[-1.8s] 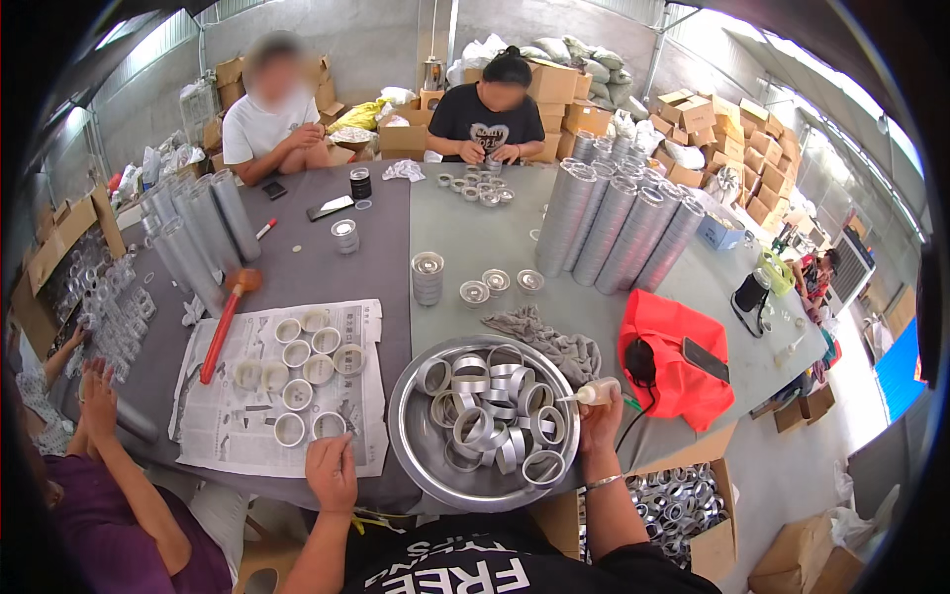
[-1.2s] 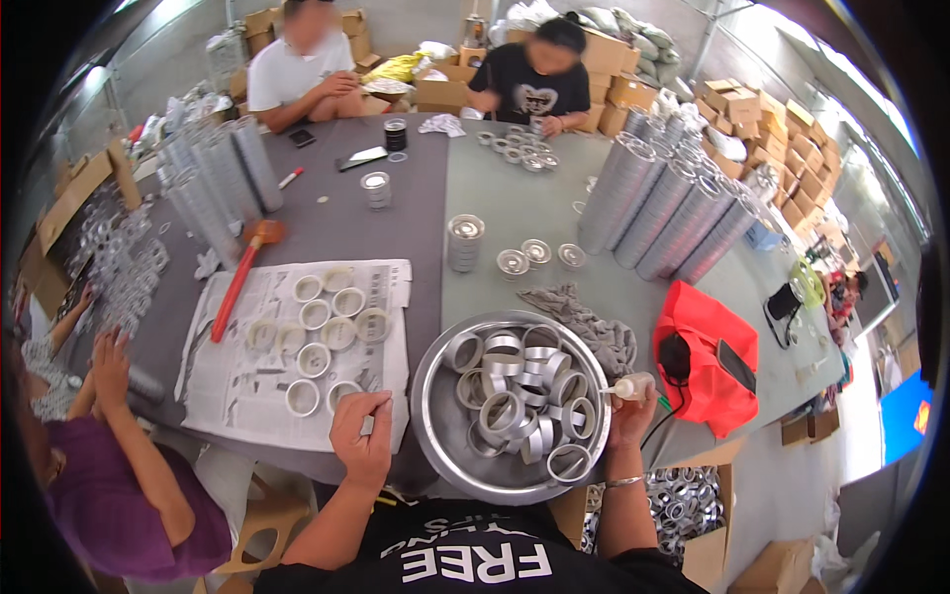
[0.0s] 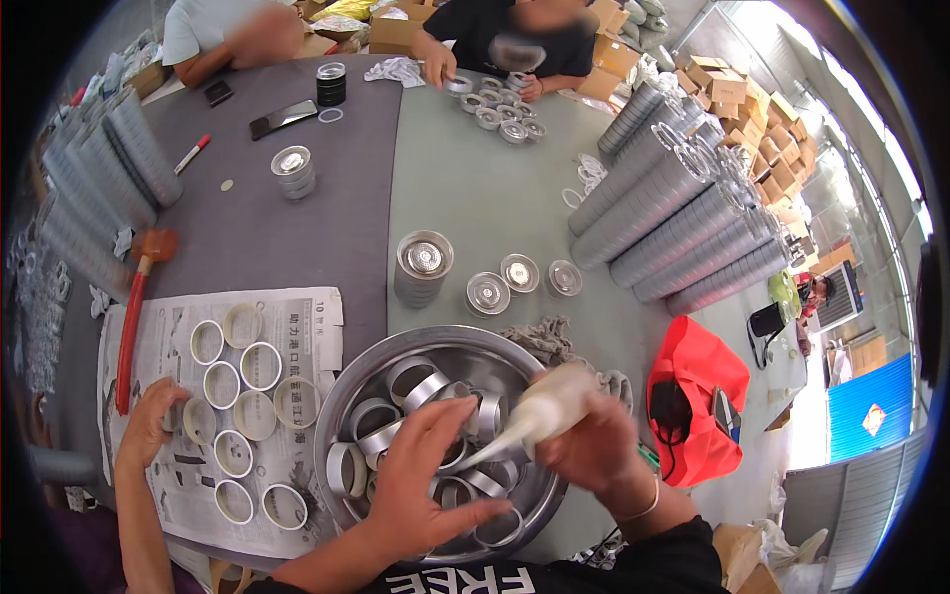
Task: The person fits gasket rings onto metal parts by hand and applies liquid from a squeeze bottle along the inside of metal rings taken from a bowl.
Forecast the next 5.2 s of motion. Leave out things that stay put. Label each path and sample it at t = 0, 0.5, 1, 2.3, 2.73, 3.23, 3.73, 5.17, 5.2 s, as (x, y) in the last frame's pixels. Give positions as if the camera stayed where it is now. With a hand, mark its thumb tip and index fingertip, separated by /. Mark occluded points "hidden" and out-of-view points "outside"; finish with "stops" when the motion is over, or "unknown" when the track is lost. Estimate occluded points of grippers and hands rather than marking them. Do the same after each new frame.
squeeze bottle with long nozzle: (549, 405) (435, 469) (430, 474) (382, 460) (375, 466) (298, 450) (335, 463) (391, 470) (393, 469)
round lid with metal strainer: hidden (514, 216) (505, 224) (455, 473) (420, 421) (366, 449) (398, 483) (450, 465) (451, 464)
white gasket ring: hidden hidden hidden hidden hidden (460, 398) (475, 397) (454, 473) (455, 472)
left hand: (502, 493)/(474, 409) (458, 497)/(435, 434) (458, 497)/(436, 434) (414, 506)/(437, 424) (425, 475)/(395, 399) (351, 490)/(308, 381) (368, 528)/(379, 423) (404, 483)/(441, 424) (407, 484)/(442, 424)
right hand: (599, 394)/(537, 379) (546, 215)/(548, 210) (500, 246)/(512, 207) (442, 531)/(467, 436) (468, 386)/(406, 403) (495, 378)/(460, 373) (512, 384)/(493, 377) (484, 453)/(489, 432) (483, 452)/(487, 431)

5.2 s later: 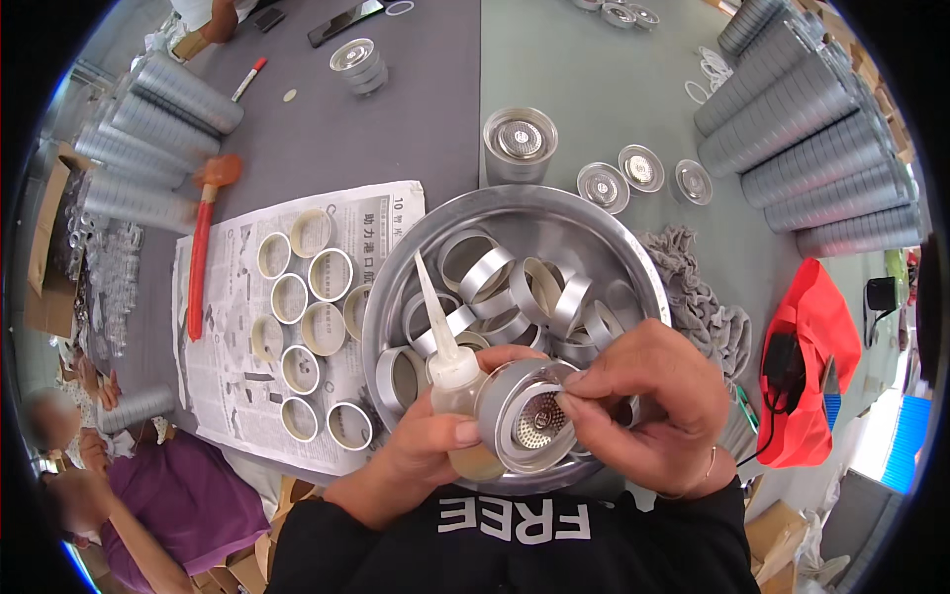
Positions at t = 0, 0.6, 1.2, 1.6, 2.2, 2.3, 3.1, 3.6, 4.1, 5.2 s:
squeeze bottle with long nozzle: (463, 404) (469, 412) (484, 454) (486, 440) (450, 429) (445, 428) (425, 423) (440, 423) (440, 424) (442, 412)
round lid with metal strainer: (530, 416) (541, 420) (615, 70) (598, 67) stops
white gasket ring: (696, 92) (696, 92) (696, 92) (677, 148) (553, 384) (552, 391) (523, 380) (660, 206) (747, 137) (679, 206)
round lid with metal strainer: (693, 183) (693, 183) (693, 183) (693, 183) (693, 183) (693, 183) (693, 183) (693, 183) (693, 183) (641, 103)
left hand: (473, 429)/(533, 350) (485, 444)/(531, 363) (503, 512)/(542, 439) (500, 496)/(541, 423) (499, 486)/(519, 396) (502, 489)/(521, 394) (476, 478)/(486, 396) (475, 472)/(486, 395) (469, 479)/(460, 396) (467, 459)/(455, 381)
right hand: (574, 399)/(583, 377) (558, 461)/(563, 349) (611, 86)/(633, 69) (676, 90)/(677, 91) (569, 351)/(573, 341) (576, 360)/(574, 347) (572, 412)/(564, 422) (689, 209)/(697, 205) (765, 151)/(771, 154) (637, 115)/(667, 91)

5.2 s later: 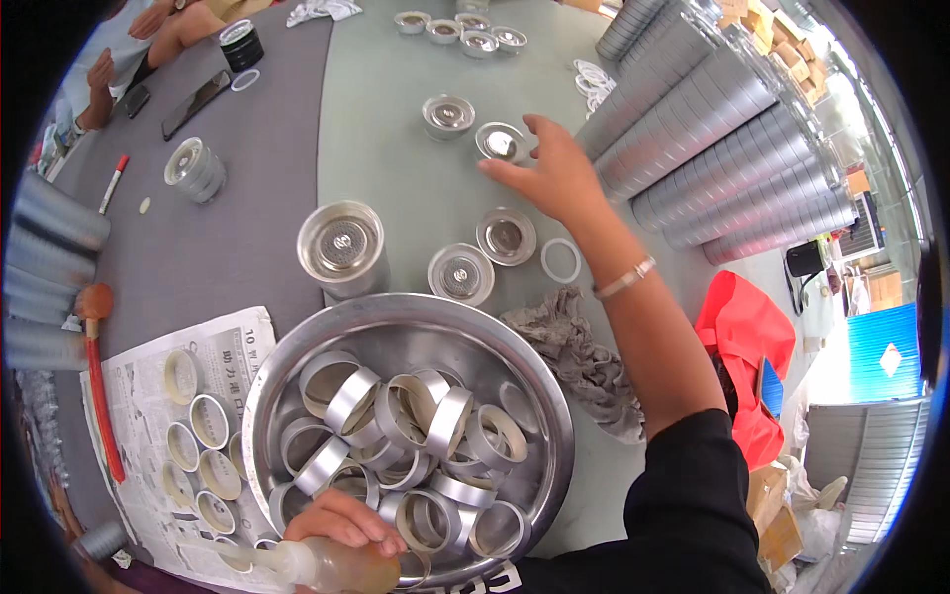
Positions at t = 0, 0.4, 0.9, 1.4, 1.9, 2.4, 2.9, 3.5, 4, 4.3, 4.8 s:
squeeze bottle with long nozzle: (338, 566) (342, 560) (343, 558) (343, 560) (342, 554) outside outside outside outside stops
white gasket ring: (560, 260) (560, 260) (560, 260) (561, 257) (562, 255) outside outside outside outside outside outside
round lid with metal strainer: (502, 144) (507, 178) (519, 149) (532, 167) stops
round lid with metal strainer: (506, 236) (506, 236) (506, 236) (503, 239) (510, 210) stops
left hand: outside/(343, 531) outside/(355, 524) outside/(355, 523) outside/(353, 526) (373, 590)/(361, 516) outside outside outside outside outside outside
right hand: (498, 161)/(531, 123) (463, 228)/(537, 111) (495, 181)/(537, 116) (513, 262)/(507, 195) (566, 248)/(567, 231) outside outside (169, 579)/(184, 578) (166, 582)/(173, 579) (171, 587)/(178, 584) (174, 588)/(184, 590)

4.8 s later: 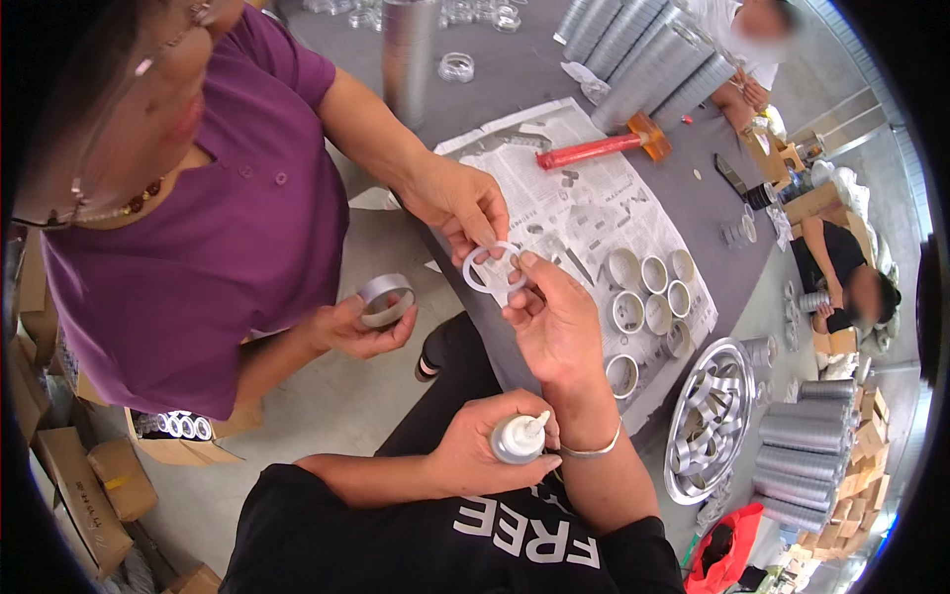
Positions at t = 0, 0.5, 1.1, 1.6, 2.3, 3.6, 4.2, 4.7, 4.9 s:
squeeze bottle with long nozzle: (518, 440) (536, 440) (572, 465) (637, 474) (681, 470) (678, 451) (688, 449) (665, 461) (684, 453)
white gasket ring: (494, 267) (502, 277) (547, 344) (744, 419) (813, 408) hidden hidden hidden hidden
short stack of strainer lids: (762, 357) (762, 357) (762, 357) (762, 357) (762, 357) (762, 357) (762, 357) (760, 328) (766, 328)
round lid with metal strainer: (776, 359) (776, 359) (776, 359) (776, 359) (776, 359) (772, 352) (740, 360) (765, 325) (776, 326)
left hand: (555, 464)/(555, 435) (566, 466)/(570, 436) (595, 492)/(599, 466) (637, 504)/(652, 477) (681, 495)/(697, 474) (680, 486)/(695, 458) (669, 300)/(675, 320) (663, 493)/(686, 465) (689, 486)/(695, 461)
right hand: (535, 252)/(524, 265) (539, 266)/(529, 272) (574, 321)/(560, 317) (735, 406)/(722, 400) (813, 410)/(815, 407) (759, 365)/(776, 346) (749, 372)/(760, 340) (739, 343)/(749, 333) (766, 375)/(775, 366)

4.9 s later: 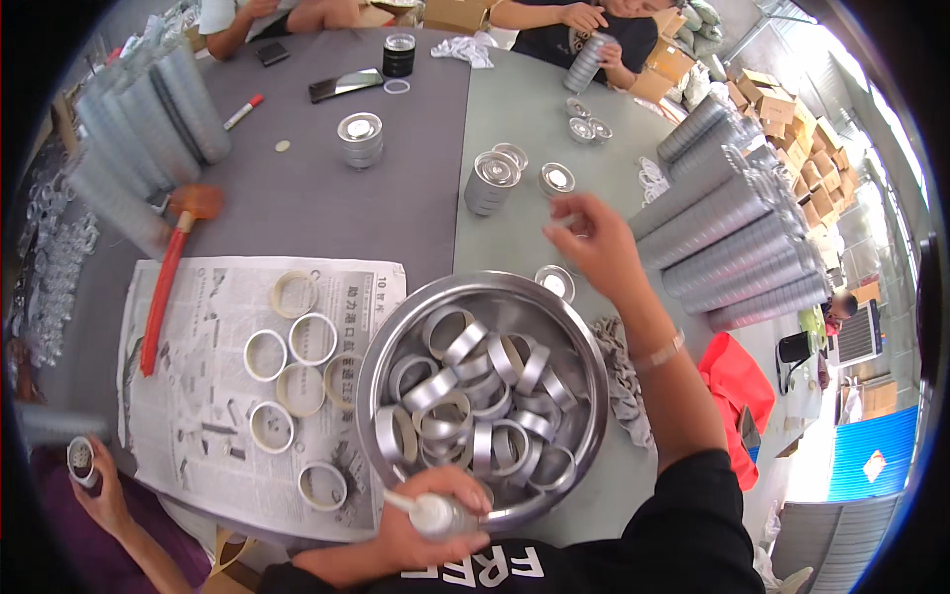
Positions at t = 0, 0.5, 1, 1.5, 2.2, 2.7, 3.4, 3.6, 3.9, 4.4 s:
squeeze bottle with long nozzle: (439, 515) outside outside (632, 543) (658, 397) (679, 412) (654, 416) (653, 413) (646, 410) (646, 420)
left hand: (483, 543)/(474, 503) outside outside (514, 586)/(520, 569) (444, 542)/(454, 525) (394, 269)/(403, 239) (410, 286)/(417, 233) (422, 483)/(420, 462) (469, 528)/(465, 522) (448, 532)/(444, 521)
right hand: (551, 233)/(557, 206) outside/(461, 591) outside (664, 536)/(603, 539) (677, 409)/(646, 376) (694, 422)/(670, 390) (675, 430)/(642, 396) (672, 431)/(639, 397) (667, 423)/(633, 391) (669, 432)/(632, 406)

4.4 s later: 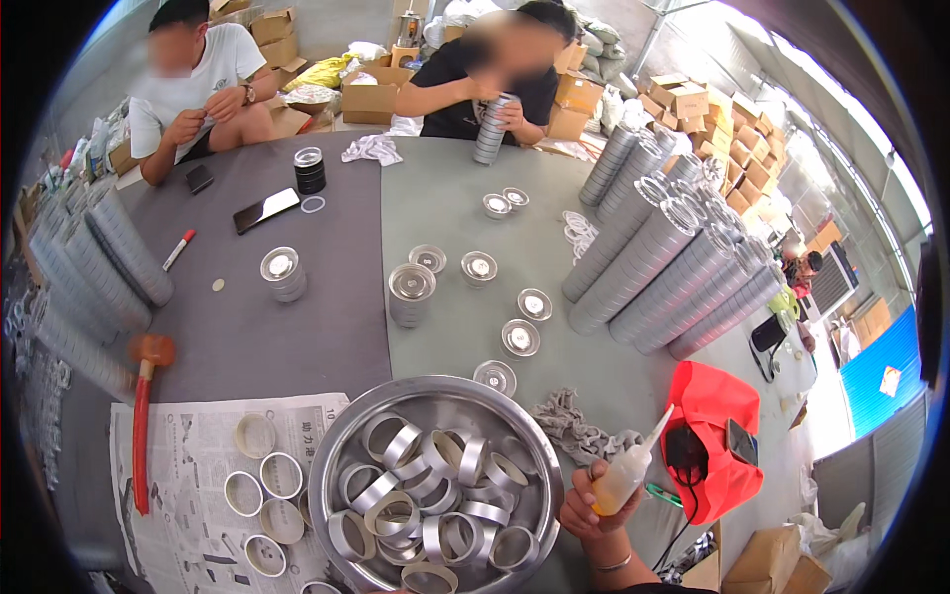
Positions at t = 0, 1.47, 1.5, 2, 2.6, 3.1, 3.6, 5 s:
squeeze bottle with long nozzle: (620, 478) (622, 484) (622, 485) (595, 479) (590, 450) (652, 447) (664, 455) (607, 530)
large steel bowl of metal rings: (436, 490) (436, 490) (436, 490) (436, 490) (436, 490) (453, 502) (505, 581) (505, 581)
left hand: outside outside outside outside (372, 348)/(344, 300) (381, 414)/(375, 385) outside outside
right hand: (647, 481)/(601, 470) (650, 482)/(601, 477) (649, 481)/(601, 477) (626, 482)/(571, 474) (616, 456)/(570, 440) (678, 457)/(639, 426) (689, 458)/(649, 436) (645, 528)/(600, 506)

